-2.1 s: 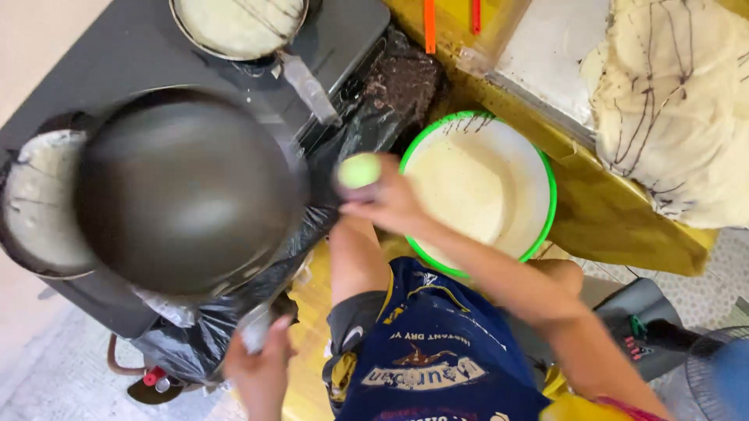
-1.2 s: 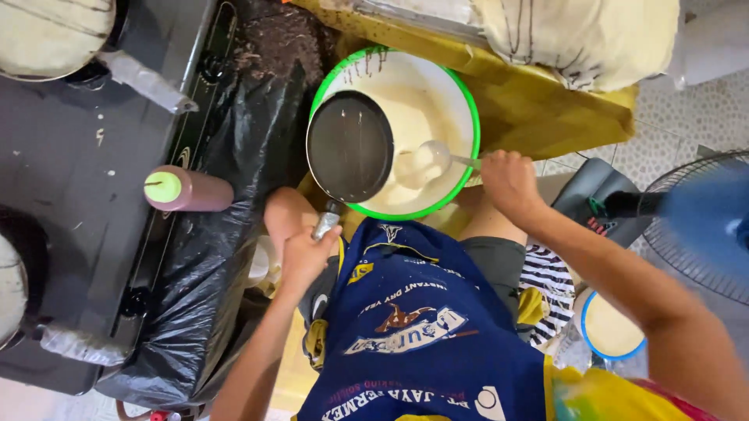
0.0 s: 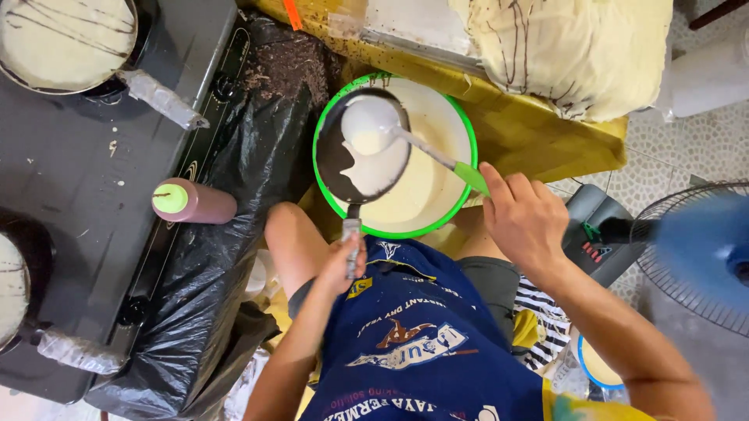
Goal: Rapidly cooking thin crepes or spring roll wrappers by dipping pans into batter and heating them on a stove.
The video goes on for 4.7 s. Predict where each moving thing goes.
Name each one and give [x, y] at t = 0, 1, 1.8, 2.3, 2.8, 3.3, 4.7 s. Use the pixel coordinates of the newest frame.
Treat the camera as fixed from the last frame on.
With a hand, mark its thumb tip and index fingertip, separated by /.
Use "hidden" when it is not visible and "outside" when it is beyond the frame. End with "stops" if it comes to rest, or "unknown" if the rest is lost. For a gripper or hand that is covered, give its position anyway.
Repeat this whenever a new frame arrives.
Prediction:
black frying pan with wrapped handle: [362, 146] [422, 168] [400, 151] [377, 170] [338, 176] [92, 25] [85, 48]
black frying pan with wrapped handle: [67, 35] [67, 35] [67, 35] [67, 35] [72, 32] outside outside
ladle with green handle: [431, 152] [479, 160] [443, 215] [437, 223] [442, 227] stops
left hand: [357, 233]/[362, 247] [388, 243]/[376, 255] [339, 221]/[317, 231] [316, 231]/[315, 239] [331, 249]/[321, 257] [164, 113]/[192, 126] [312, 226]/[332, 235]
right hand: [494, 189]/[483, 166] [522, 214]/[530, 190] [471, 233]/[469, 224] [466, 230]/[461, 215] [159, 91]/[174, 114] [284, 1]/[256, 10] [573, 41]/outside

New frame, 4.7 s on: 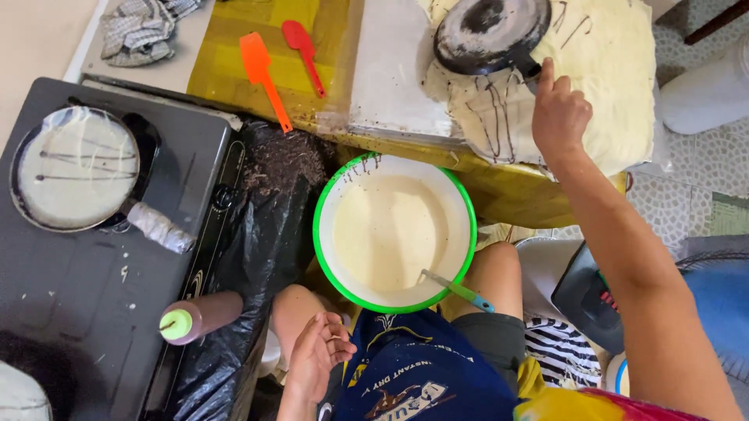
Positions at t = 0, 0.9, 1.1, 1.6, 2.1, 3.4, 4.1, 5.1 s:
black frying pan with wrapped handle: [491, 30] [461, 25] [387, 35] [106, 356] [238, 299] outside [353, 239] [344, 213]
ladle with green handle: [454, 288] [454, 288] [454, 288] [454, 288] [454, 288] [454, 288] [452, 238] [429, 220]
chocolate squeeze bottle with green cap: [200, 317] [200, 317] [200, 317] [259, 296] [331, 271] [176, 318] [207, 307] [207, 307]
left hand: [316, 316]/[337, 319] [382, 332]/[374, 349] [371, 311]/[363, 287] outside [281, 415]/outside outside [339, 328]/[327, 348] [327, 297]/[335, 316]
right hand: [554, 96]/[552, 57] [546, 25]/[541, 6] [451, 128]/[460, 102] [205, 331]/[215, 293] [303, 291]/[320, 236] [186, 344]/[172, 294] [495, 244]/[491, 242] [492, 257]/[481, 228]

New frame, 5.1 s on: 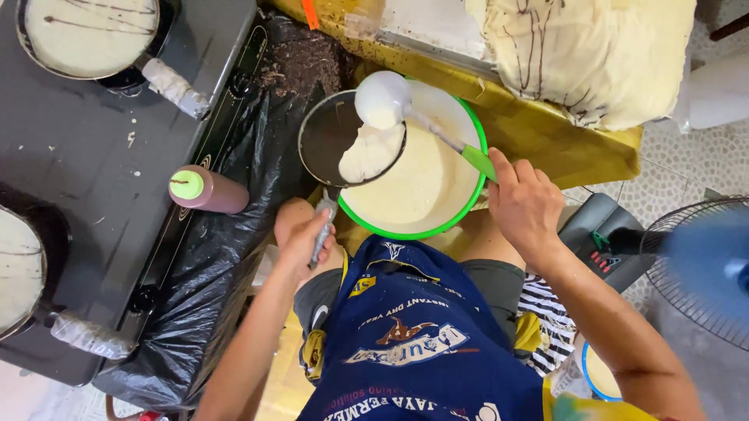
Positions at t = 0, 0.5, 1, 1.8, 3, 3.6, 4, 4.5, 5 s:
black frying pan with wrapped handle: [351, 138] [385, 116] [429, 172] [390, 161] [389, 164] [337, 151] outside outside outside
ladle with green handle: [442, 134] [448, 171] [465, 173] [475, 192] [450, 224] stops
tray with stack of crepes: [556, 53] [556, 53] [556, 53] [556, 53] [556, 53] [556, 53] [556, 53] [505, 80] [501, 73]
left hand: [326, 208]/[330, 231] [380, 212]/[383, 230] [391, 231]/[378, 247] [351, 226]/[329, 231] [355, 235]/[336, 241] [347, 263]/[338, 259] [318, 122]/[302, 97] [342, 94]/[331, 76] [335, 69]/[324, 58]
right hand: [496, 182]/[492, 148] [515, 210]/[504, 186] [504, 214]/[504, 192] [508, 227]/[514, 213] [409, 65]/[408, 60] [323, 18]/[318, 11] [721, 94]/[724, 92] [687, 119]/[665, 149] [669, 109]/[645, 140]

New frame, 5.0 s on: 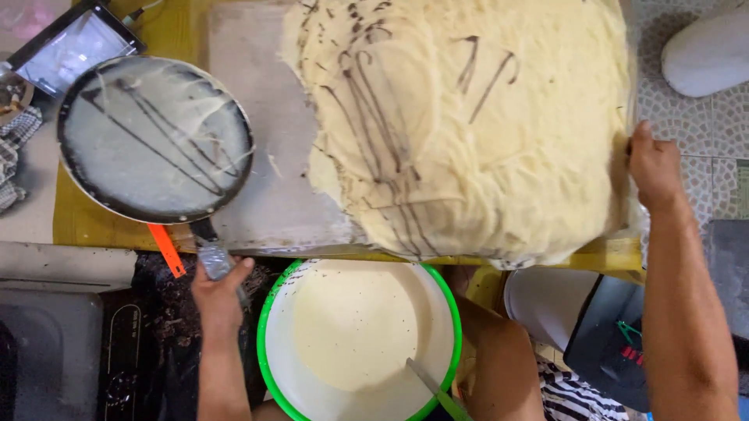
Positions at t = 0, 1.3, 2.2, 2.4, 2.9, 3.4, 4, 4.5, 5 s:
black frying pan with wrapped handle: [156, 140] outside hidden hidden hidden hidden outside stops
black frying pan with wrapped handle: hidden outside [413, 182] [611, 26] [524, 6] [579, 40] [242, 310] outside [378, 316]
chocolate squeeze bottle with green cap: outside outside outside outside outside outside outside outside [362, 411]
tray with stack of crepes: [427, 129] [392, 158] stops
left hand: [227, 250]/[211, 242] outside outside unknown
right hand: [655, 126]/[637, 162] outside [496, 365]/[496, 360] [589, 154]/[621, 110] [569, 110]/[594, 56] [578, 85]/[589, 70] [337, 415]/[354, 411] outside/[164, 415] outside/[378, 372]

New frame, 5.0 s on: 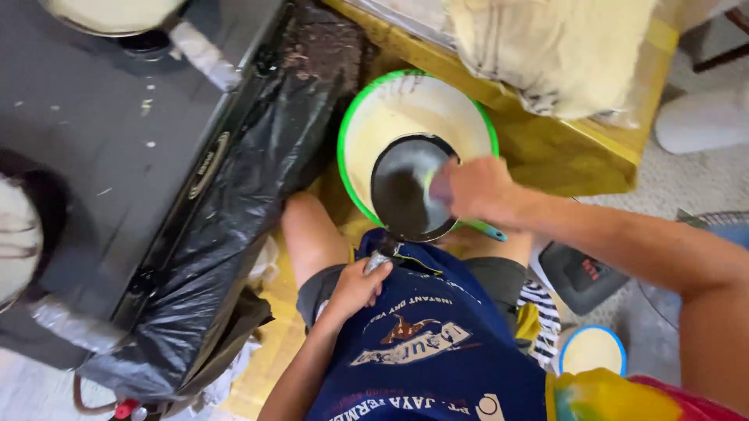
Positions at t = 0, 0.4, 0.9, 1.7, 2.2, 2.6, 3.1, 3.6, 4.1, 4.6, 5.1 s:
black frying pan with wrapped handle: [417, 188] [437, 183] [86, 182] [408, 143] [430, 139] [428, 122] [434, 115] [487, 152] [503, 158] [456, 147] [444, 148]
ladle with green handle: [486, 230] [486, 230] [476, 211] [465, 188] [492, 176] [494, 149] [504, 154] [507, 159] [533, 170] [506, 180] [502, 181]
chocolate squeeze bottle with green cap: [445, 184] [496, 203] [300, 141] [248, 160] stops
left hand: [385, 265]/[378, 278] [401, 259]/[394, 272] [243, 314]/[237, 305] [371, 223]/[355, 239] [380, 196]/[367, 209] [378, 184]/[371, 207] [408, 209]/[408, 223] [432, 202]/[418, 221] [433, 228]/[424, 243] [403, 214]/[376, 216] [389, 214]/[369, 222]
right hand: [453, 213]/[456, 174] [488, 217]/[503, 186] [298, 178]/[303, 127] [501, 200]/[499, 197] [555, 210]/[558, 195] [553, 194]/[555, 168] [568, 199]/[571, 176] [548, 207]/[552, 189] [575, 220]/[582, 201] [540, 213]/[546, 205] [533, 221]/[536, 211]

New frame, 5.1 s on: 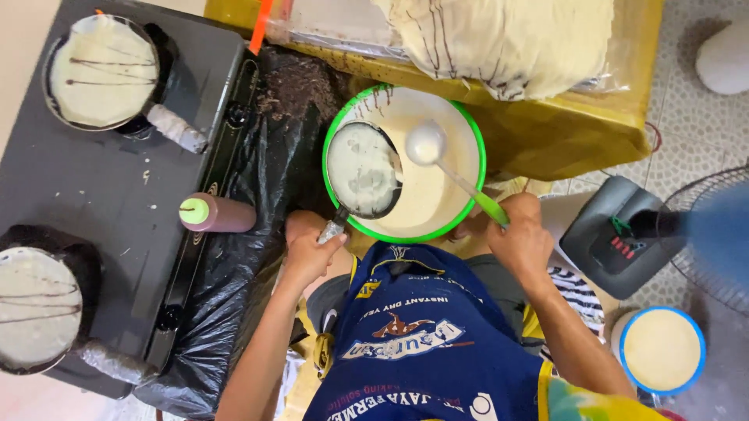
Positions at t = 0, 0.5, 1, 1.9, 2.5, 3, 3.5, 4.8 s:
black frying pan with wrapped handle: [102, 72] [102, 72] [102, 72] [102, 72] outside [456, 71] outside [197, 159]
black frying pan with wrapped handle: [364, 170] [381, 167] [386, 162] [326, 164] [61, 57] [92, 75] stops
ladle with green handle: [460, 181] [468, 159] [446, 219] [445, 227] [444, 234] stops
left hand: [343, 238]/[330, 250] [352, 237]/[349, 251] [339, 237]/[321, 245] [343, 240]/[339, 246] [164, 120]/[185, 129] [140, 156]/[171, 147] [319, 271]/[339, 267] [275, 285]/[273, 270]
right hand: [491, 219]/[499, 207] [495, 210]/[509, 196] [469, 238]/[463, 228] [188, 132]/[203, 121] [328, 59]/[311, 63] [513, 168]/[481, 154] [597, 63]/[619, 33] [292, 226]/[288, 230]

